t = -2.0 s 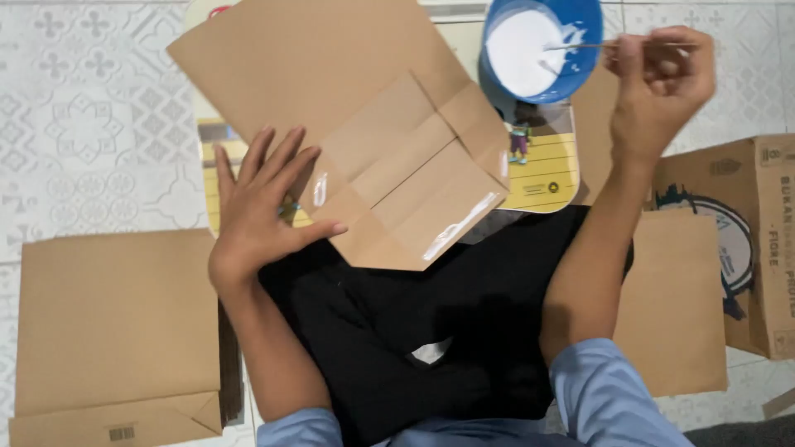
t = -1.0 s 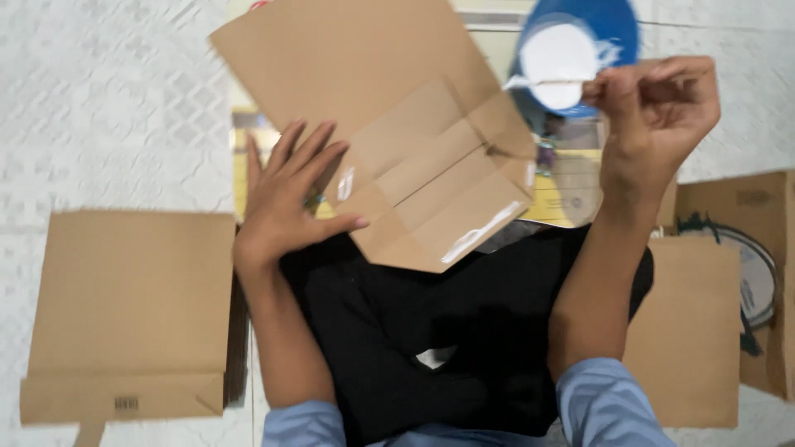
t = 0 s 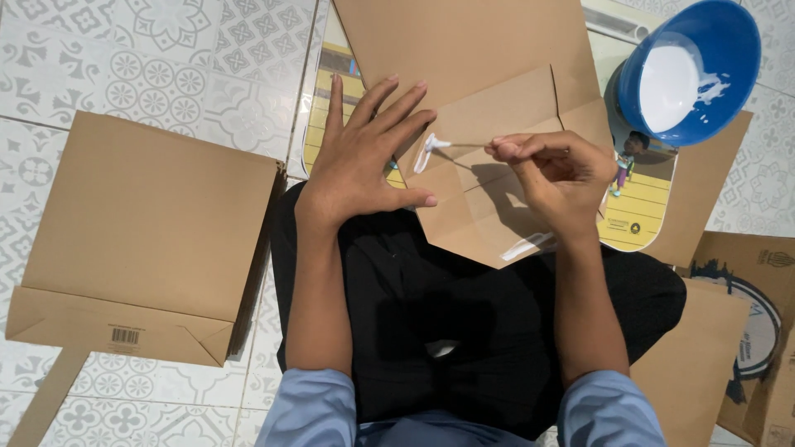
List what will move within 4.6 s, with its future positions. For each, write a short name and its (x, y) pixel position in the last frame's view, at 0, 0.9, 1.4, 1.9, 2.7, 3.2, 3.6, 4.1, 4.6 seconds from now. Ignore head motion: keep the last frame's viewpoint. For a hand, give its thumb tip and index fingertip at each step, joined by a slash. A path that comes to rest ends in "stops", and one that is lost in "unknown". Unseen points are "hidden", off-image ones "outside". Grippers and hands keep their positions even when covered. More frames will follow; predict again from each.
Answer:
brown paper bag: (475, 79) (475, 77) (478, 57) (493, 34) (481, 49) (464, 46) (450, 54) stops
thin wooden glue applicator stick: (494, 147) (489, 153) (774, 134) (727, 121) (757, 121) (661, 109) (601, 99) (592, 99) (592, 104)
left hand: (439, 214)/(429, 115) (447, 216)/(429, 115) (410, 116)/(404, 48) (462, 164)/(482, 148) (486, 151)/(513, 126) (475, 147)/(508, 129) (466, 153)/(504, 132) stops
right hand: (502, 153)/(520, 152) (493, 159)/(510, 156) outside (730, 120)/(757, 125) (774, 119)/outside (678, 112)/(707, 117) (616, 96)/(634, 110) (605, 95)/(623, 107) (612, 100)/(632, 112)

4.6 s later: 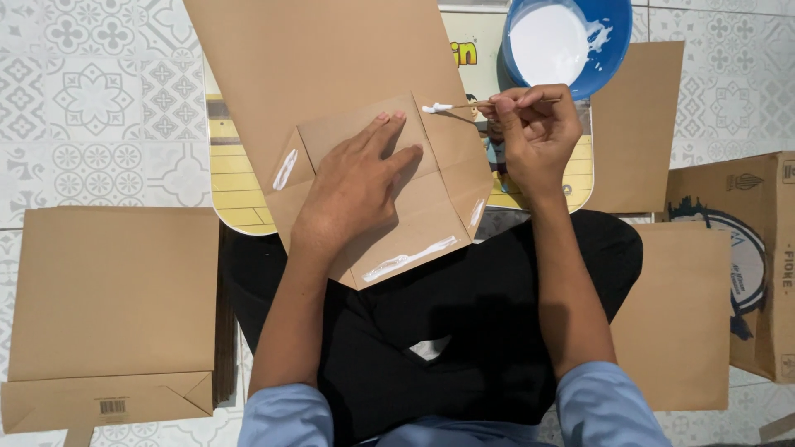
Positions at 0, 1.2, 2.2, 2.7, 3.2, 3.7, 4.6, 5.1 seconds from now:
brown paper bag: (343, 99) (346, 101) (349, 98) (350, 95) (374, 48) (378, 56) (370, 63) (369, 73)
thin wooden glue applicator stick: (487, 104) (481, 100) (494, 98) (588, 89) (645, 62) (625, 58) (623, 61) (428, 150)
left hand: (386, 178)/(420, 151) (389, 183)/(414, 156) (397, 178)/(415, 158) (408, 181)/(417, 158) (424, 124)/(441, 95) (352, 209)/(346, 190) (367, 201)/(335, 154) (368, 199)/(318, 145)
right hand: (503, 96)/(524, 102) (493, 99)/(515, 100) (498, 97)/(523, 95) (604, 83)/(631, 87) (649, 58)/(677, 54) (625, 53)/(654, 44) (632, 53)/(667, 48) (445, 140)/(468, 134)

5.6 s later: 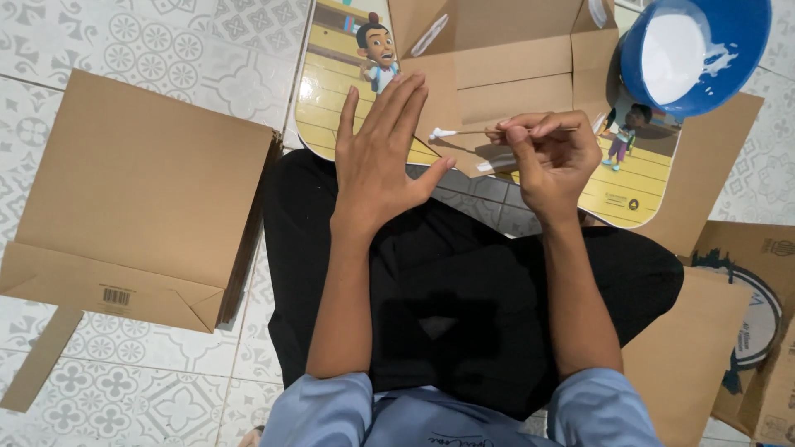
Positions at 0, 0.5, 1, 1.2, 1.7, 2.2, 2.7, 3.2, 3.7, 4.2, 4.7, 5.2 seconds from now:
brown paper bag: (503, 31) (507, 33) (506, 39) (504, 42) (505, 45) (505, 48) (508, 49) (508, 52) (508, 51) (502, 55) stops
thin wooden glue applicator stick: (499, 130) (498, 134) (511, 138) (516, 143) (496, 132) (517, 143) (550, 144) (569, 140) (556, 144) (578, 144) (608, 136) (635, 135)
right hand: (510, 131)/(540, 133) (507, 133)/(535, 133) (518, 137)/(548, 138) (523, 140)/(551, 143) (508, 130)/(532, 130) (529, 131)/(559, 132) (555, 127)/(578, 125) (572, 131)/(601, 125) (550, 140)/(578, 130) (576, 133)/(605, 124) (607, 130)/(637, 125) (637, 125)/(667, 123)

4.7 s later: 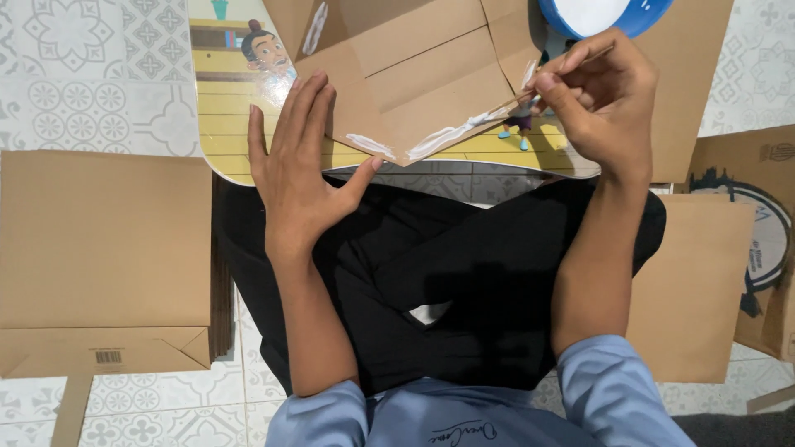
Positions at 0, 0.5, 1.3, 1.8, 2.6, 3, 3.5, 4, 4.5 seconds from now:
brown paper bag: (404, 22) (405, 24) (401, 23) (400, 11) outside outside outside outside (395, 1)
thin wooden glue applicator stick: (540, 84) (574, 76) (511, 106) (679, 12) (687, 20) outside (715, 6) outside (728, 7)
left hand: (385, 157)/(329, 85) (385, 157)/(330, 86) (383, 159)/(330, 88) (384, 159)/(329, 85) (386, 172)/(329, 92) stops
right hand: (539, 77)/(567, 65) (574, 63)/(603, 54) (509, 91)/(533, 79) (698, 8)/(722, 12) (678, 17)/(717, 8) (737, 1)/(760, 2) (719, 0)/(732, 9) (712, 2)/(729, 1) (738, 5)/(766, 9)

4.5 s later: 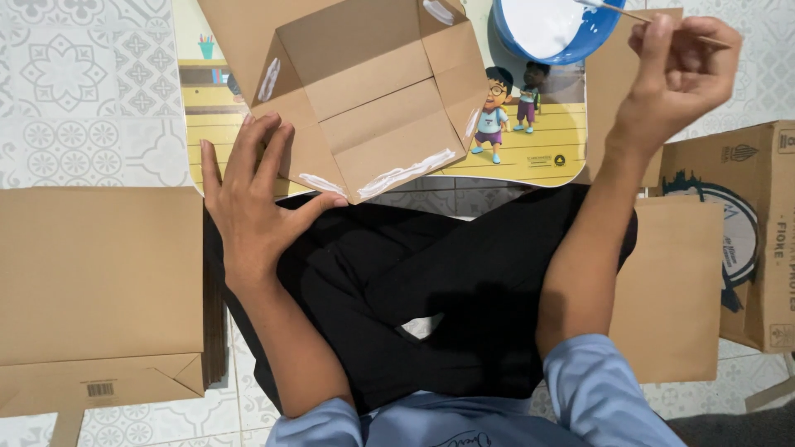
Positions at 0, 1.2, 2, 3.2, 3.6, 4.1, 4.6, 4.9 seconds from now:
brown paper bag: (345, 37) (345, 45) (347, 36) (341, 52) (346, 46) (351, 31) (355, 9) (357, 11)
thin wooden glue applicator stick: (652, 21) (543, 84) (646, 11) (648, 39) stops
left hand: (353, 201)/(292, 126) (359, 196)/(291, 124) (358, 202)/(293, 125) (375, 191)/(289, 111) (372, 191)/(297, 118) (315, 137)/(302, 119) (316, 134)/(300, 107) (315, 134)/(308, 109)
right hand: (662, 19)/(686, 21) (539, 85)/(563, 74) (629, 19)/outside (311, 136)/(303, 124) (368, 145)/(366, 133) (339, 148)/(349, 139) (325, 140)/(333, 137) (410, 110)/(411, 100)

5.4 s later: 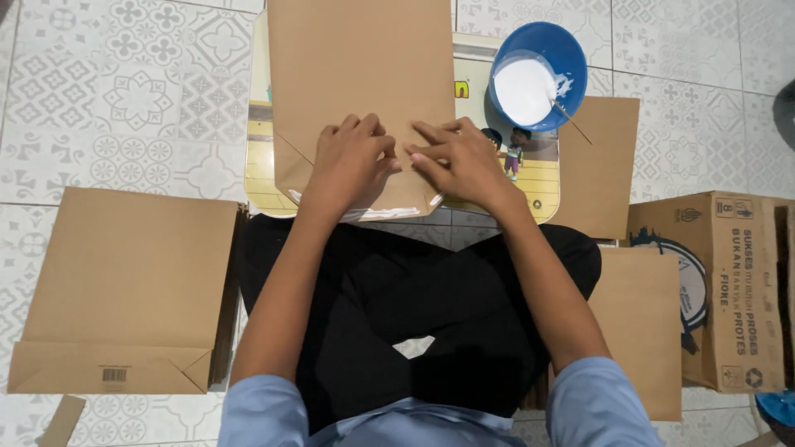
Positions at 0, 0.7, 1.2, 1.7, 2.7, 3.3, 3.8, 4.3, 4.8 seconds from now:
brown paper bag: (363, 89) (364, 97) (365, 86) (365, 90) (393, 87) (394, 86) (389, 86) (390, 93) (394, 87)
left hand: (392, 167)/(387, 164) (396, 165)/(388, 162) (401, 163)/(393, 162) (340, 217)/(292, 123) (353, 154)/(326, 107) (333, 148)/(329, 123) (322, 150)/(323, 126) (317, 146)/(322, 122) (351, 161)/(326, 136)
right hand: (415, 162)/(408, 155) (426, 141)/(426, 120) (452, 131)/(439, 121) (423, 208)/(435, 136) (432, 168)/(447, 145) (339, 191)/(340, 144) (424, 173)/(442, 133) (333, 204)/(322, 177) (389, 161)/(395, 129)

